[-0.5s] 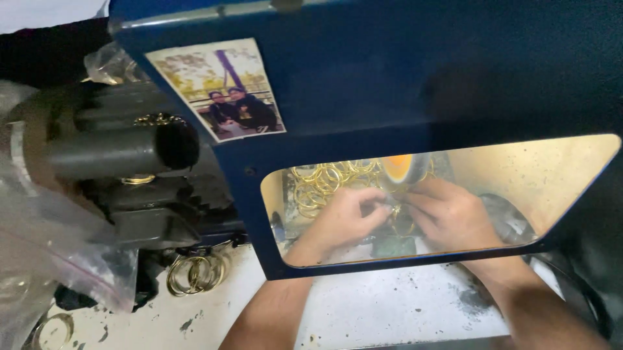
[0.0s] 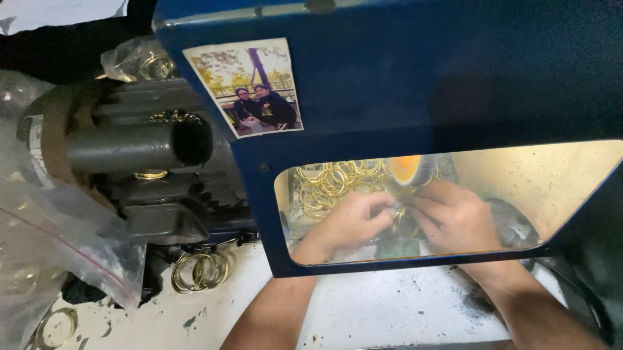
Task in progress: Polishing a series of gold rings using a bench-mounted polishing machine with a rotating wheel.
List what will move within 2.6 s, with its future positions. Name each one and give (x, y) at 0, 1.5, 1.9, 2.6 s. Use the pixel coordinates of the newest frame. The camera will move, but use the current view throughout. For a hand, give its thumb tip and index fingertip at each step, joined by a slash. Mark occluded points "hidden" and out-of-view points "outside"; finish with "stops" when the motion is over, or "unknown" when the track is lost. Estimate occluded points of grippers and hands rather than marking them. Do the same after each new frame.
gold ring: (405, 218) (393, 206) (392, 202) (388, 200)
left hand: (392, 214)/(402, 208) (377, 201)/(393, 200) (386, 204)/(395, 191) (382, 191)/(392, 192)
right hand: (411, 204)/(411, 204) (400, 221)/(399, 206) (398, 211)/(393, 203) (389, 196)/(385, 193)

